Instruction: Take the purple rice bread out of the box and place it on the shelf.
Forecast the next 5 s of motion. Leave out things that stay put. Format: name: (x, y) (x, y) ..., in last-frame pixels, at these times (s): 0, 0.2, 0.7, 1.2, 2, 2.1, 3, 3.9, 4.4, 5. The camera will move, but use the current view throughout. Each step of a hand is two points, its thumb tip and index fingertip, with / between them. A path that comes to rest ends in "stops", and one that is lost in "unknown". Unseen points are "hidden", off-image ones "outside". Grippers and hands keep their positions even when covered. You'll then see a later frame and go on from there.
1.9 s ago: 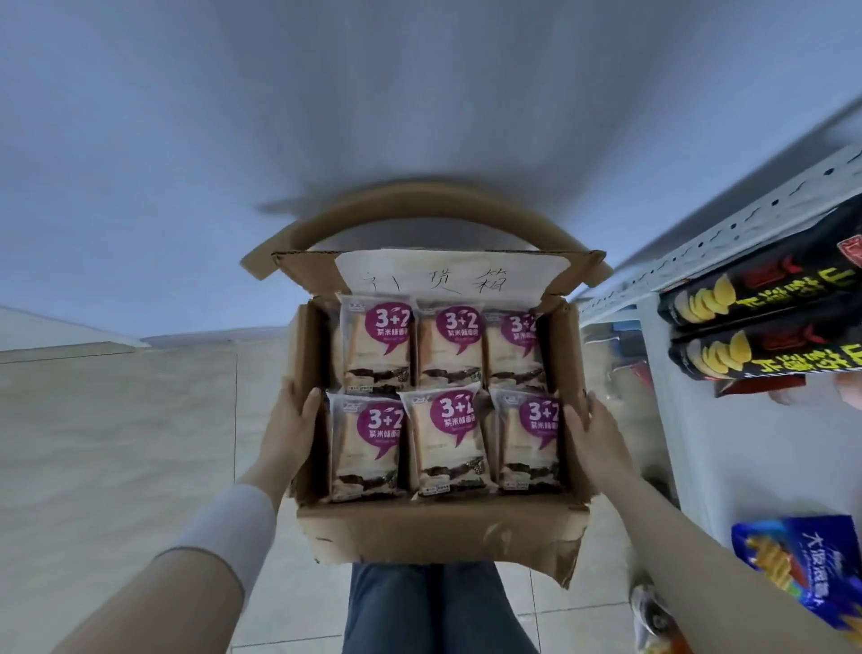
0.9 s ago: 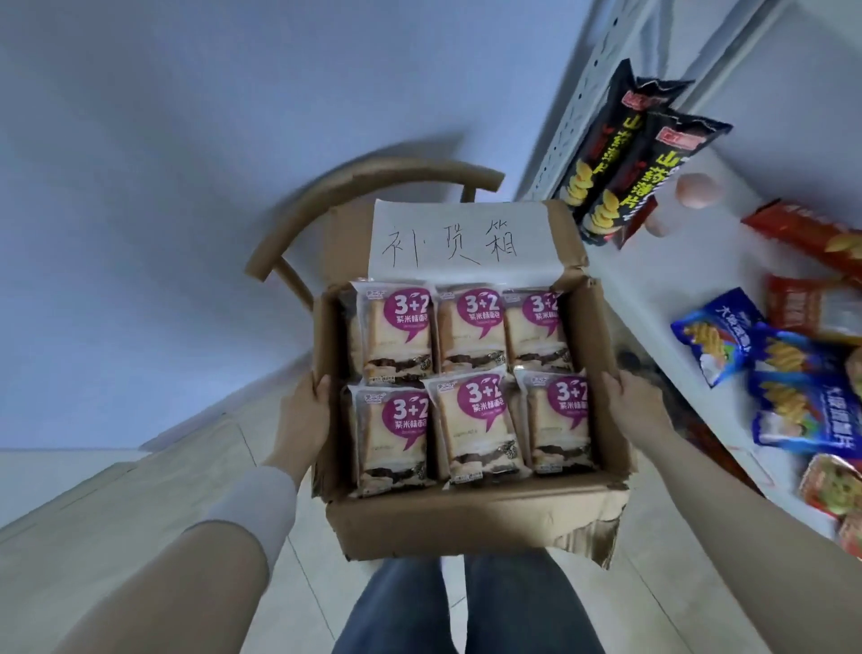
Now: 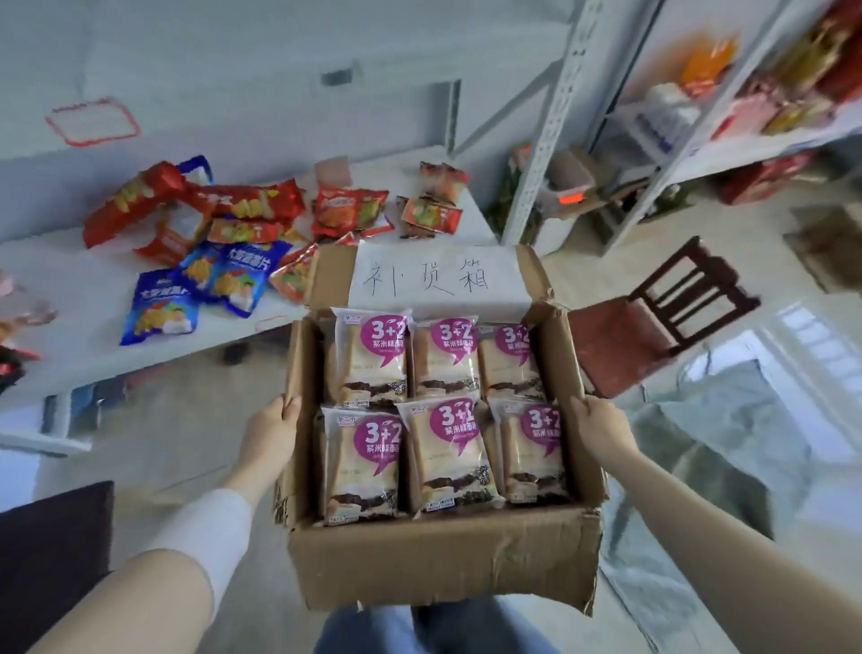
cardboard box with handwritten label: (439, 425) (528, 374) (654, 328) (640, 330) (627, 333) stops
purple rice bread pack: (372, 356) (372, 356) (372, 356) (372, 356) (372, 356) (622, 299) (640, 205) outside outside outside
purple rice bread pack: (450, 453) (450, 453) (450, 453) (450, 453) (450, 453) (450, 453) (673, 284) outside outside outside
left hand: (295, 397)/(287, 400) (412, 312)/(404, 324) (597, 229)/(585, 239) (605, 258)/(596, 263) (646, 260)/(640, 248) (659, 270)/(648, 257) (679, 156)/(665, 143) outside outside outside
right hand: (576, 396)/(574, 416) (672, 383)/(663, 400) (775, 385)/(761, 400) (711, 376)/(704, 388) (667, 345)/(693, 359) (634, 335)/(658, 349) (670, 282)/(678, 282) outside outside outside

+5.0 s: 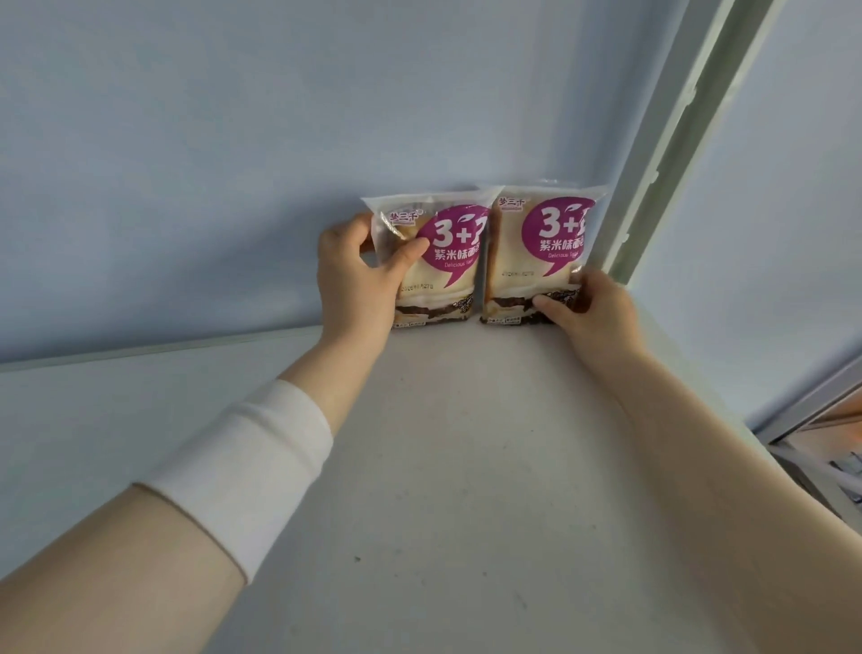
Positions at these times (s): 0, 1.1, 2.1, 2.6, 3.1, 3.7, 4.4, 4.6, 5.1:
purple rice bread pack: (432, 259) (438, 208) stops
purple rice bread pack: (537, 256) (536, 215) stops
purple rice bread pack: outside outside outside outside outside hidden hidden outside (436, 290)
purple rice bread pack: outside outside outside outside outside hidden hidden outside (555, 284)

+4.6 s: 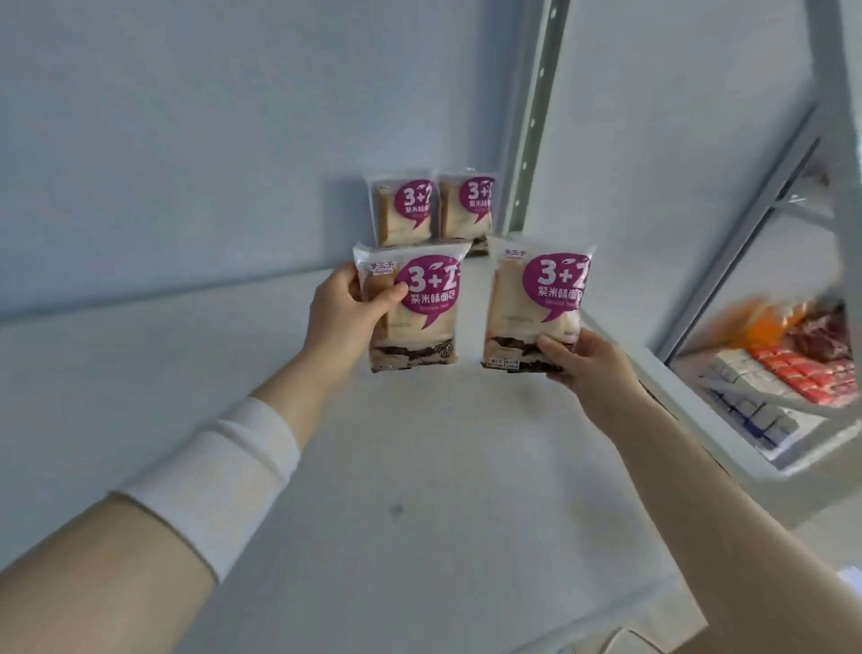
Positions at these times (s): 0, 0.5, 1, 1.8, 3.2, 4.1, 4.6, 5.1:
purple rice bread pack: (415, 305) (411, 237) (412, 234) (408, 212) stops
purple rice bread pack: (536, 307) (480, 231) (479, 230) (476, 210) stops
purple rice bread pack: hidden hidden hidden hidden outside outside outside (400, 342)
purple rice bread pack: hidden hidden hidden hidden outside outside outside (547, 348)
left hand: (406, 283)/(389, 272) (405, 219)/(390, 211) (406, 220)/(362, 207) outside outside outside outside (400, 303)/(378, 289)
right hand: (535, 341)/(536, 331) (482, 251)/(491, 243) (483, 257)/(521, 231) outside outside outside outside (552, 396)/(549, 380)

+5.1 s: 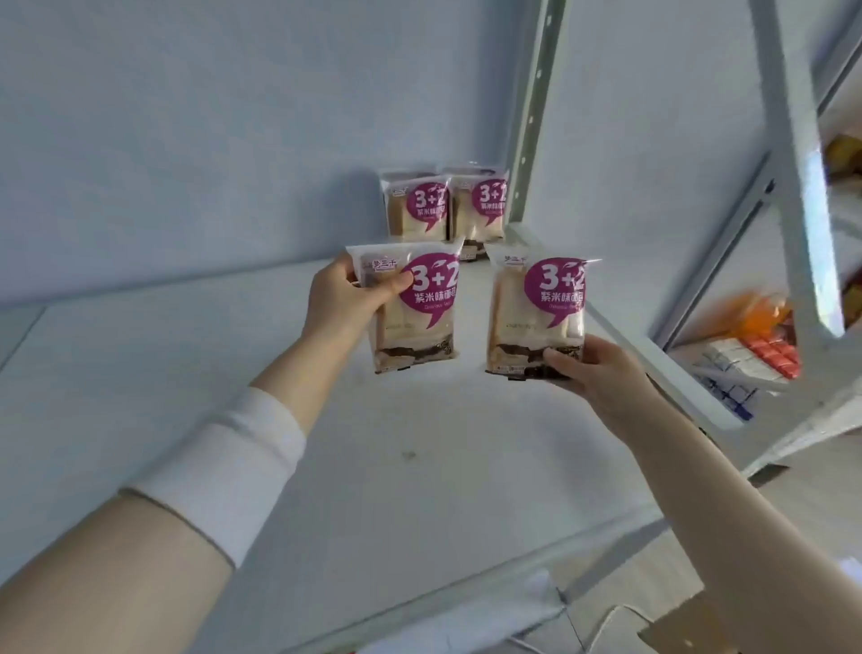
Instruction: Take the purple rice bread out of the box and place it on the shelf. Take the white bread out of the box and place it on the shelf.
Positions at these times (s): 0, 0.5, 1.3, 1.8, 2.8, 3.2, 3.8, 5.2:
purple rice bread pack: (412, 306) (424, 231) stops
purple rice bread pack: (537, 313) (486, 232) stops
white bread in clear wrapper: outside outside outside outside outside outside outside (257, 240)
white bread in clear wrapper: hidden hidden hidden hidden outside outside outside (337, 231)
left hand: (412, 274)/(393, 263) (423, 215)/(393, 206) (463, 351)/(456, 297) outside outside outside outside (240, 222)/(219, 224)
right hand: (543, 357)/(541, 345) (492, 260)/(503, 247) (533, 370)/(564, 319) outside outside outside outside (352, 243)/(370, 232)

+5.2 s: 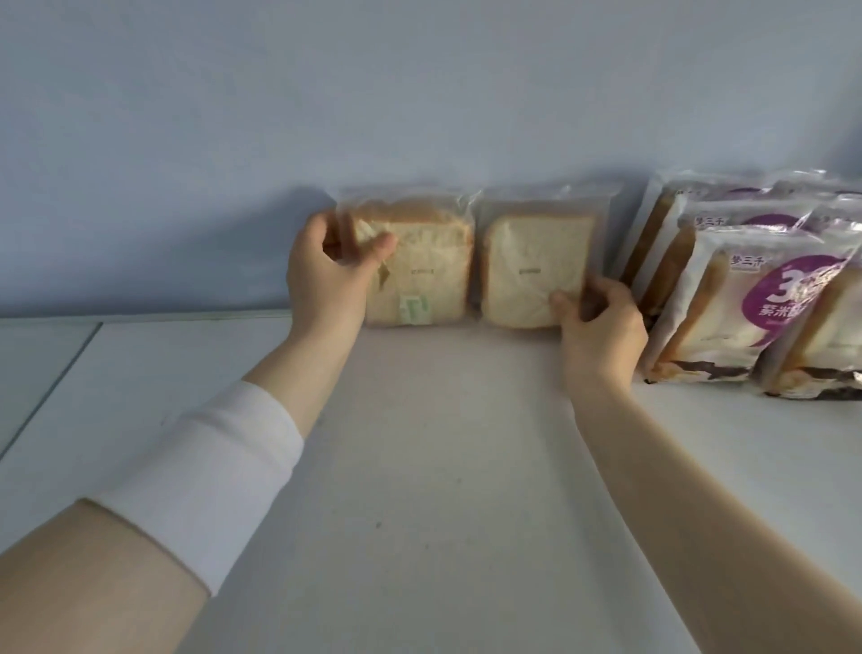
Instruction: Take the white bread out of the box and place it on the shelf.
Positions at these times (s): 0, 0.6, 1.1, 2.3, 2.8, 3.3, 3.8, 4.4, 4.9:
white bread in clear wrapper: (411, 263) (412, 235) stops
white bread in clear wrapper: (539, 264) (546, 239) stops
white bread in clear wrapper: outside outside outside outside outside hidden hidden (413, 395) (430, 305)
white bread in clear wrapper: hidden hidden hidden outside outside hidden hidden (610, 373) (557, 305)
left hand: (393, 234)/(358, 231) (519, 576)/(525, 467) unknown
right hand: (561, 289)/(590, 271) outside/(727, 552) unknown

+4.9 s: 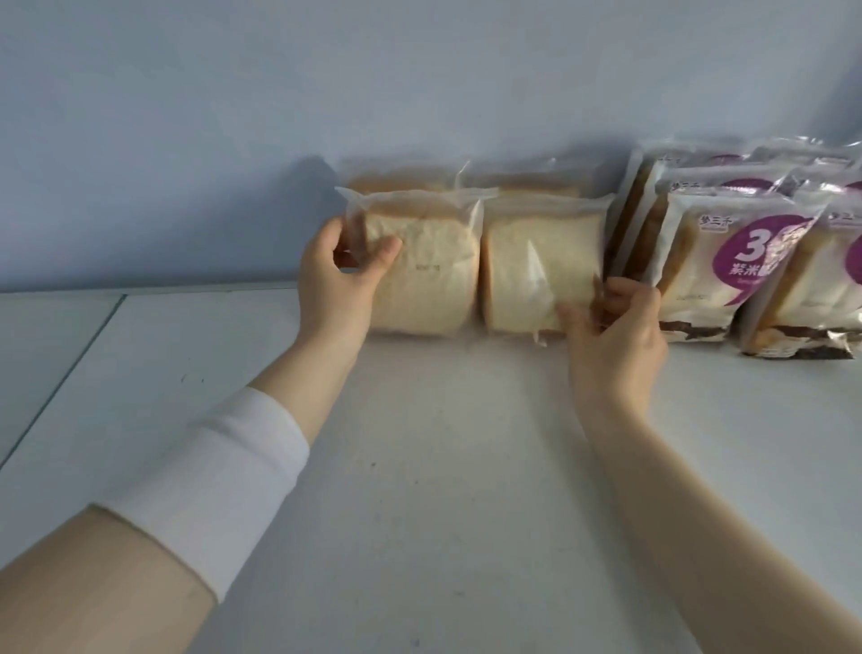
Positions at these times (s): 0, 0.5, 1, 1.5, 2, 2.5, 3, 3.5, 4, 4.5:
white bread in clear wrapper: (419, 267) (418, 228) stops
white bread in clear wrapper: (541, 270) (541, 226) stops
white bread in clear wrapper: outside outside outside outside outside outside hidden hidden (418, 319) (419, 297)
white bread in clear wrapper: outside outside outside outside outside outside hidden hidden (573, 320) (568, 299)
left hand: (399, 235)/(372, 232) (587, 542)/(605, 444) unknown
right hand: (569, 299)/(603, 279) (736, 605)/(800, 507) unknown

